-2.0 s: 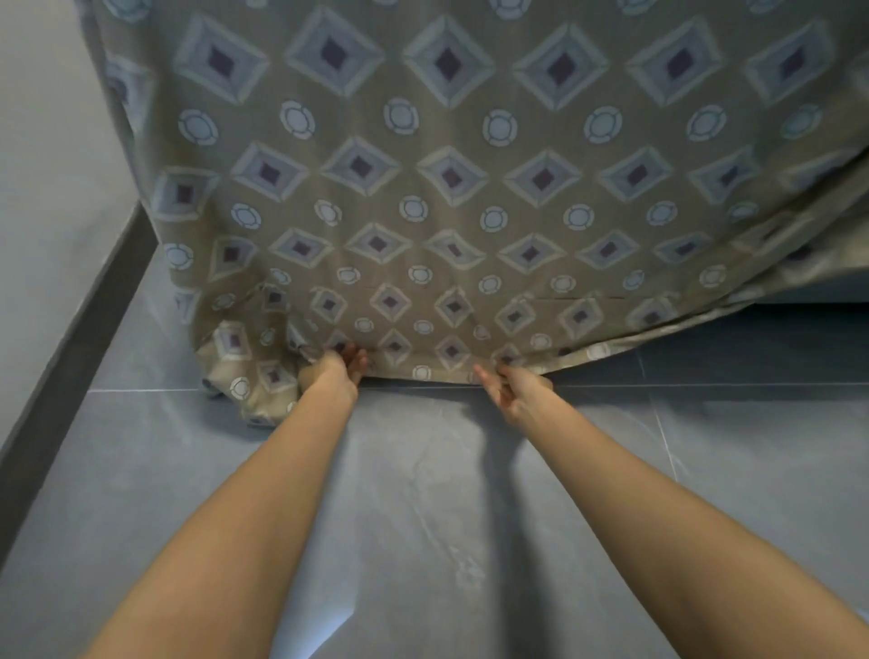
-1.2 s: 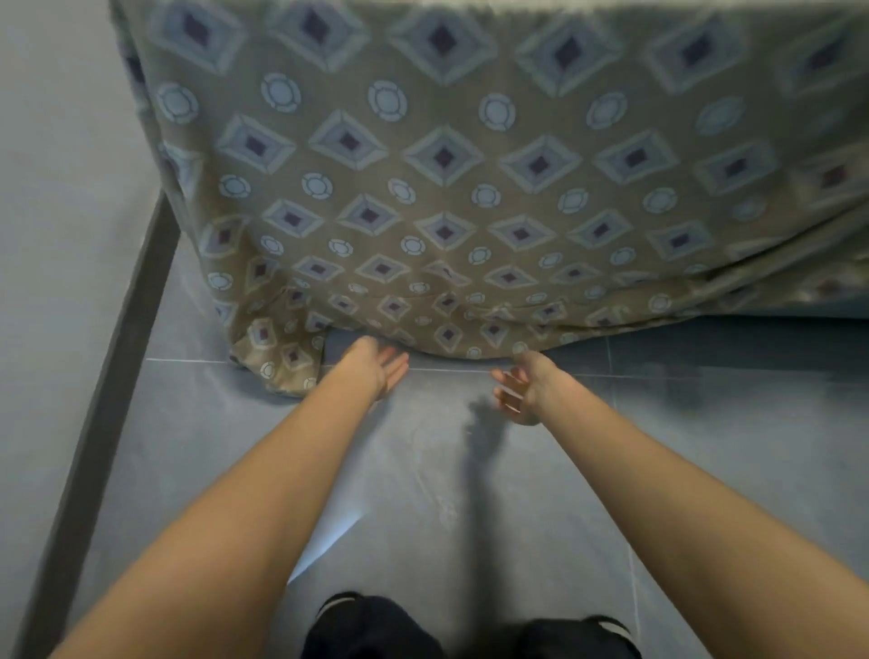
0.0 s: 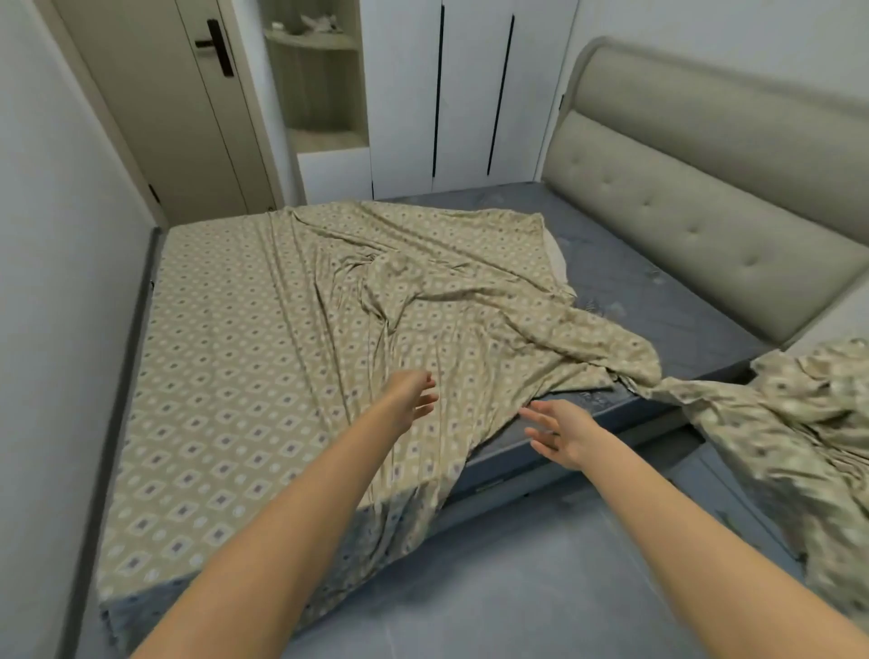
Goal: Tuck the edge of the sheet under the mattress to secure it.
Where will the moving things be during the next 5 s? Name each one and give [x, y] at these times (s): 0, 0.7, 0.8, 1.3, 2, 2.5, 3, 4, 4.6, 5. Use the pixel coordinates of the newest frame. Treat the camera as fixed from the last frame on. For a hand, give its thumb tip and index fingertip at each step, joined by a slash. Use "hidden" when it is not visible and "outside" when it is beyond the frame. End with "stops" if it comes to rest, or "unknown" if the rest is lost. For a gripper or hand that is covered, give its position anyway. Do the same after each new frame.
beige diamond-patterned bed sheet: [346, 340] [346, 340] [346, 340] [346, 340] [512, 330] [531, 300] [575, 305] [656, 327] [631, 312] [575, 279]
left hand: [429, 376]/[435, 375] [547, 292]/[545, 297] [551, 297]/[549, 304] [574, 327]/[578, 326] [580, 363]/[586, 361] [648, 366]/[621, 349] [720, 385]/[674, 351] [809, 398]/[793, 398] [733, 385]/[716, 382] [662, 331]/[655, 332]
right hand: [538, 408]/[526, 406] [619, 346]/[612, 353] [620, 348]/[614, 357] [639, 360]/[637, 371] [617, 368]/[620, 364] [673, 326]/[669, 316] [760, 311]/[748, 308] [859, 345]/[831, 354] [784, 373]/[773, 381] [716, 349]/[711, 358]

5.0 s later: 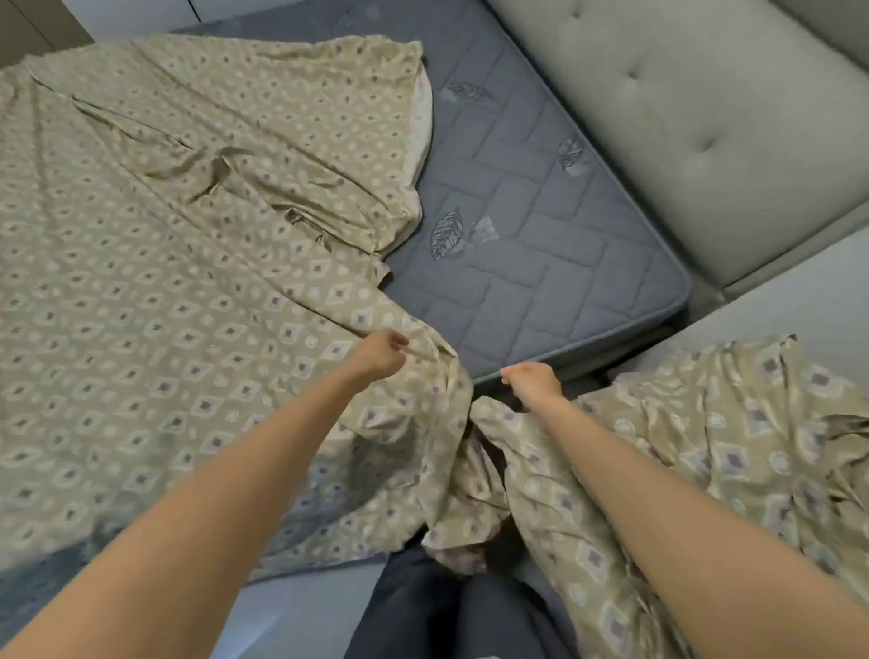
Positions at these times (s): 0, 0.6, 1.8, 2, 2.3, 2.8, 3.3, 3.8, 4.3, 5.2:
beige diamond-patterned bed sheet: [183, 279] [251, 255] [274, 270] [269, 264] [243, 219] [238, 124] [256, 103] [315, 57] [353, 33] [514, 162]
left hand: [395, 352]/[406, 341] [391, 310]/[397, 298] [357, 302]/[349, 298] [357, 294]/[352, 295] [373, 231]/[372, 234] [440, 140]/[436, 136] [449, 127]/[449, 114] [523, 188]/[519, 179] [565, 120]/[567, 110] [593, 97]/[598, 105]
right hand: [504, 371]/[502, 381] [453, 340]/[445, 356] [402, 352]/[413, 369] [407, 357]/[419, 366] [422, 319]/[422, 317] [418, 244]/[439, 241] [527, 216]/[517, 219] [575, 173]/[562, 174] [556, 243]/[567, 262] [717, 242]/[713, 238]

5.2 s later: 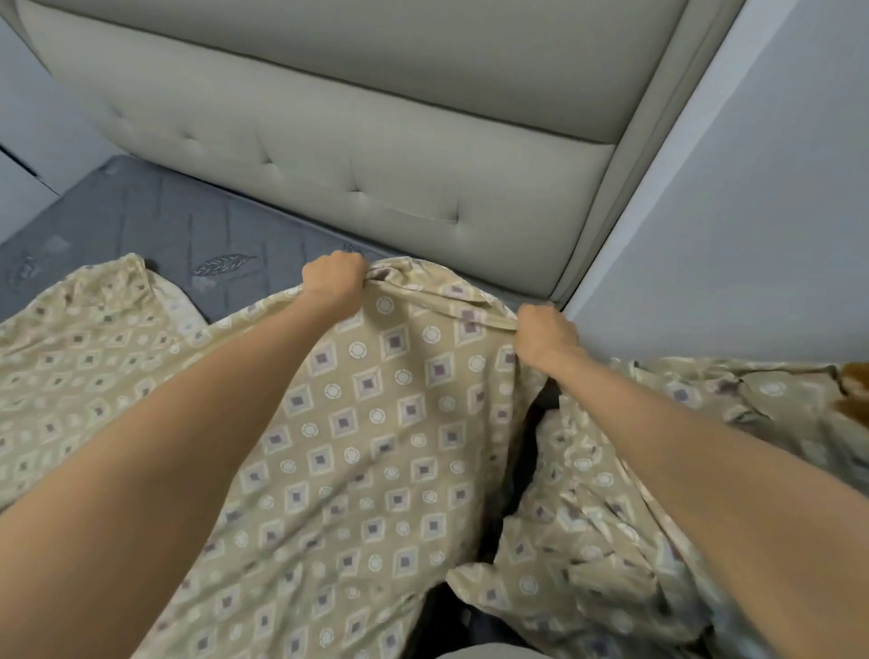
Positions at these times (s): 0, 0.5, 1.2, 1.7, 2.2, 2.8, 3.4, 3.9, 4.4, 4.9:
beige diamond-patterned bed sheet: [312, 462] [355, 379] [397, 382] [412, 406] [416, 400] [430, 385] [429, 378] [439, 382] [424, 396] [50, 598]
left hand: [339, 284]/[349, 282] [362, 245]/[357, 242] [407, 288]/[384, 255] [439, 324]/[460, 287] [438, 309]/[434, 281] [465, 272]/[463, 263] [473, 294]/[468, 284] [481, 287]/[472, 290] [467, 298]/[472, 291] [414, 339]/[419, 317]
right hand: [533, 336]/[526, 328] [512, 259]/[516, 273] [506, 316]/[509, 304] [506, 359]/[515, 353] [523, 336]/[528, 336] [549, 312]/[561, 310] [537, 307]/[543, 318] [533, 312]/[530, 325] [533, 325]/[528, 317] [500, 351]/[492, 338]

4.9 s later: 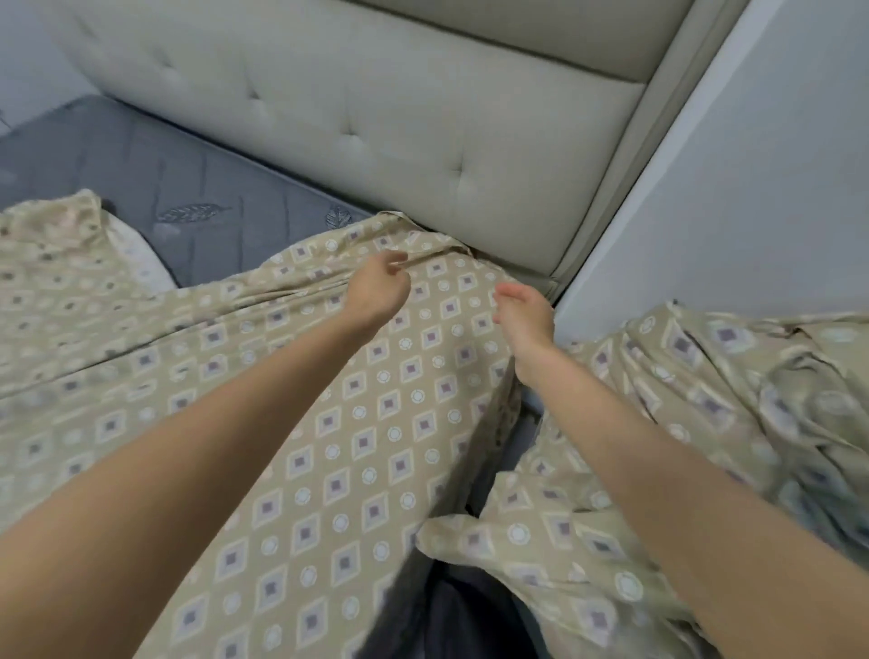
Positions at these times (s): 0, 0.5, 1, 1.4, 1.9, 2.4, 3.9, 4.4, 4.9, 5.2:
left hand: [397, 269]/[404, 249] [9, 380]/[66, 292] unknown
right hand: [502, 295]/[493, 282] [356, 396]/[332, 355] unknown

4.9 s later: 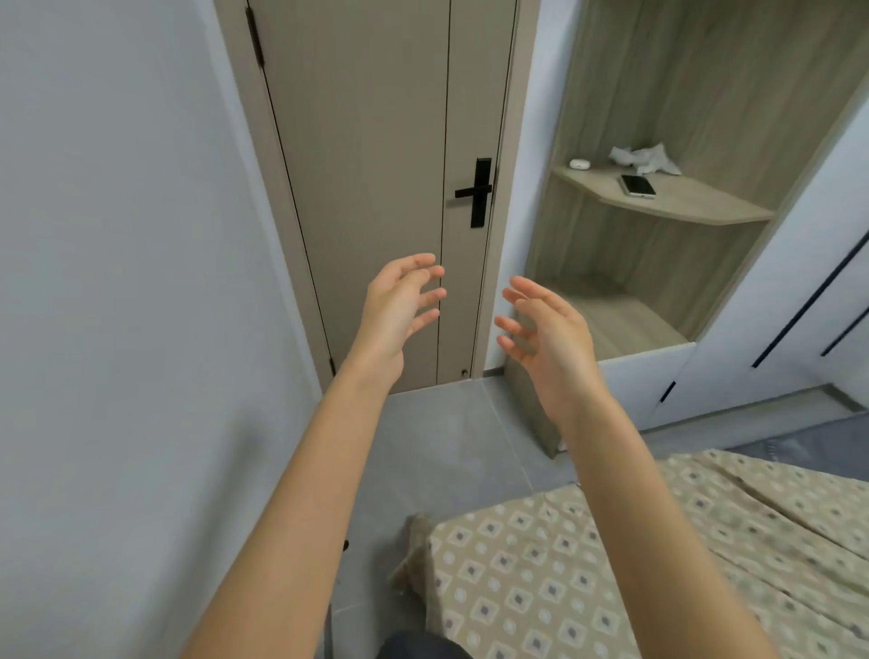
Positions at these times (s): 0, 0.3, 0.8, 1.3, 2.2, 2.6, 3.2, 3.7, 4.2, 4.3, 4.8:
left hand: [427, 270]/[436, 256] [445, 217]/[454, 210] [532, 168]/[542, 166] [674, 190]/[686, 189] outside outside outside outside outside outside outside
right hand: [520, 303]/[510, 279] [515, 246]/[510, 228] [574, 202]/[575, 190] [699, 229]/[707, 223] outside outside outside outside outside outside outside

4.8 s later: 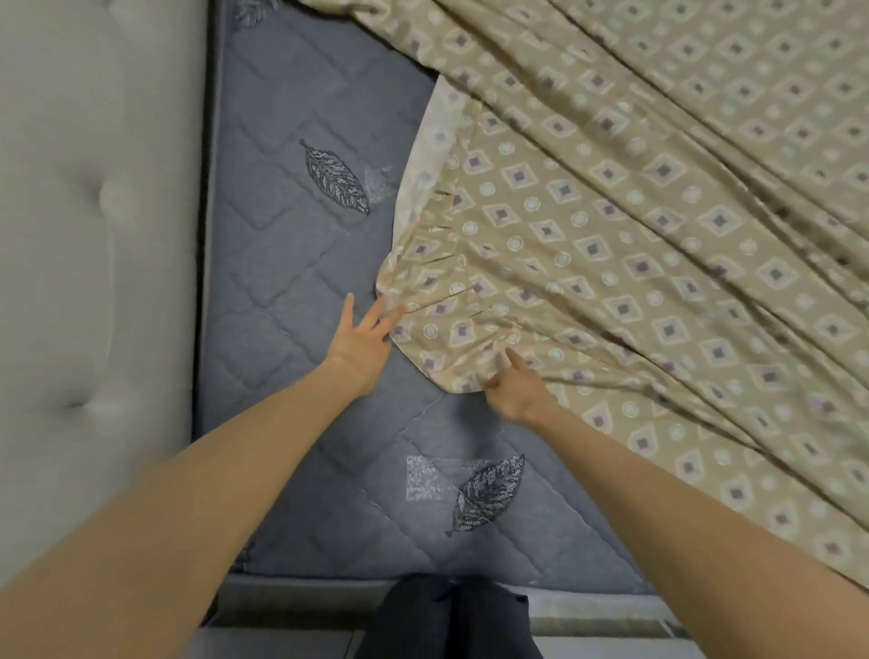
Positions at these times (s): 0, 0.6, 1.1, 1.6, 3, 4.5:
beige diamond-patterned bed sheet: [665, 190] [649, 213] [782, 145] outside outside outside
left hand: [373, 362]/[389, 334] [386, 339]/[436, 299] [424, 337]/[451, 331] [541, 404]/[541, 282] [281, 515]/[314, 432] outside/[202, 577]
right hand: [489, 389]/[482, 393] [516, 366]/[502, 363] [605, 342]/[601, 330] [606, 384]/[586, 410] outside/[543, 602] outside

